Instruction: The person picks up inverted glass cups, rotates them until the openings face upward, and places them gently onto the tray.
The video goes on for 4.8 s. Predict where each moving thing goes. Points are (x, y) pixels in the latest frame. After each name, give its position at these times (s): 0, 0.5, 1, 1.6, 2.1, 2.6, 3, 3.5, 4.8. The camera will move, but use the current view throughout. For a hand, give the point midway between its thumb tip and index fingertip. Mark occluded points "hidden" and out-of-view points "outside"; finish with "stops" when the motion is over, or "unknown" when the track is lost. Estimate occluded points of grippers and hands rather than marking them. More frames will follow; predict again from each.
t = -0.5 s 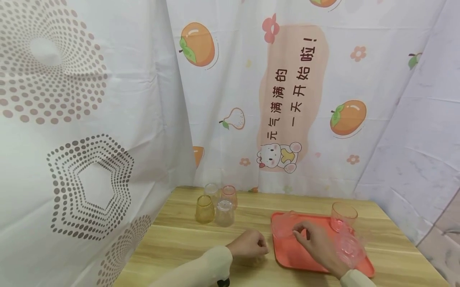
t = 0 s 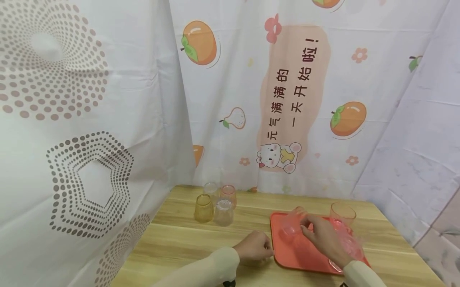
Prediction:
pink glass cup: (294, 223) (302, 220) (310, 216) (318, 216) stops
right hand: (302, 230) (309, 225) (315, 221) (322, 222) (322, 219) (318, 217) (312, 221) (301, 233) (284, 272)

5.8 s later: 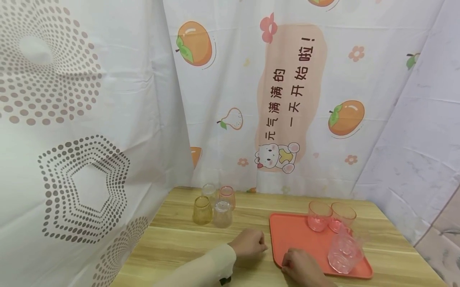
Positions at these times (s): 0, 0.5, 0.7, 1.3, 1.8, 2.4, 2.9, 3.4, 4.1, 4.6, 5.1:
clear faceted glass cup: (222, 214) (222, 214) (223, 214) (225, 214) (225, 215) (224, 215) (224, 216) (224, 217) (227, 223) (231, 226) (236, 228)
left hand: (264, 252) (245, 225) (238, 215) (228, 204) (225, 208) (225, 207) (226, 208) (225, 214) (229, 217) (233, 220) (237, 222)

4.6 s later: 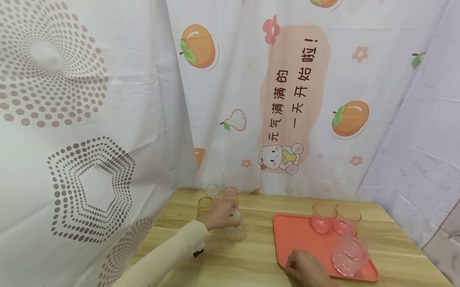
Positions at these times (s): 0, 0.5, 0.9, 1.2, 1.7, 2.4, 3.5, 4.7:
clear faceted glass cup: (235, 226) (240, 229) (241, 230) (243, 231) (251, 232) (259, 239) (266, 239) (294, 236)
left hand: (237, 221) (241, 223) (242, 225) (243, 225) (250, 229) (254, 234) (255, 237) (269, 261)
right hand: (287, 276) (287, 276) (287, 276) (285, 275) (280, 269) (274, 255) (278, 247) (302, 246)

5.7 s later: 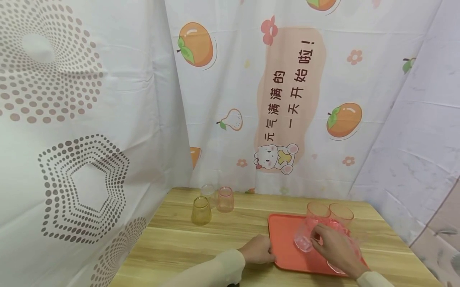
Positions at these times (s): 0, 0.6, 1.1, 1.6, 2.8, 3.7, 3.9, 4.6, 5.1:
clear faceted glass cup: (305, 235) (314, 234) (315, 234) stops
left hand: (271, 265) (271, 265) (271, 265) (271, 264) (272, 263) (271, 264) (271, 263) (247, 230) (224, 207)
right hand: (313, 243) (319, 242) (320, 241) (318, 240) (294, 260) (282, 275) stops

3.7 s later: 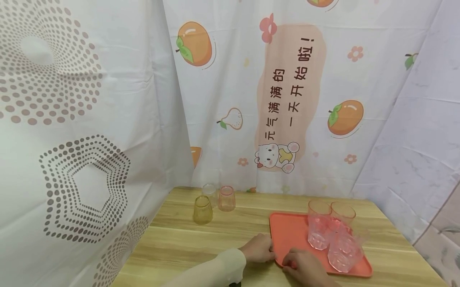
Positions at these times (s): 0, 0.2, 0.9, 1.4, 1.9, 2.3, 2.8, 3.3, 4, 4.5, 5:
yellow glass cup: (203, 210) (203, 210) (203, 210) (203, 210) (203, 210) (204, 211) (204, 211) (204, 211) (202, 213) (207, 217) (216, 221)
left hand: (272, 262) (272, 262) (248, 229) (225, 206) (205, 198) (202, 202) (202, 206) (203, 208) (201, 208) (207, 213) (216, 214)

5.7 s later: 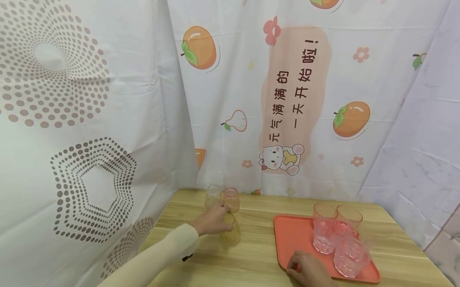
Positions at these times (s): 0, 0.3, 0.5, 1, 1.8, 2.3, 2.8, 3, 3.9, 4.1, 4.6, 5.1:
yellow glass cup: (229, 231) (232, 234) (235, 235) (240, 238) (246, 240) (251, 243) (255, 244) (257, 244) (261, 239) (263, 239) (274, 234) (286, 226)
left hand: (230, 223) (234, 223) (236, 223) (237, 231) (241, 230) (244, 233) (246, 233) (247, 234) (248, 236) (250, 239) (255, 254) (265, 259)
right hand: (288, 278) (287, 277) (287, 278) (288, 278) (279, 270) (272, 266) (271, 260) (270, 260) (272, 252) (275, 251) (284, 244) (293, 236)

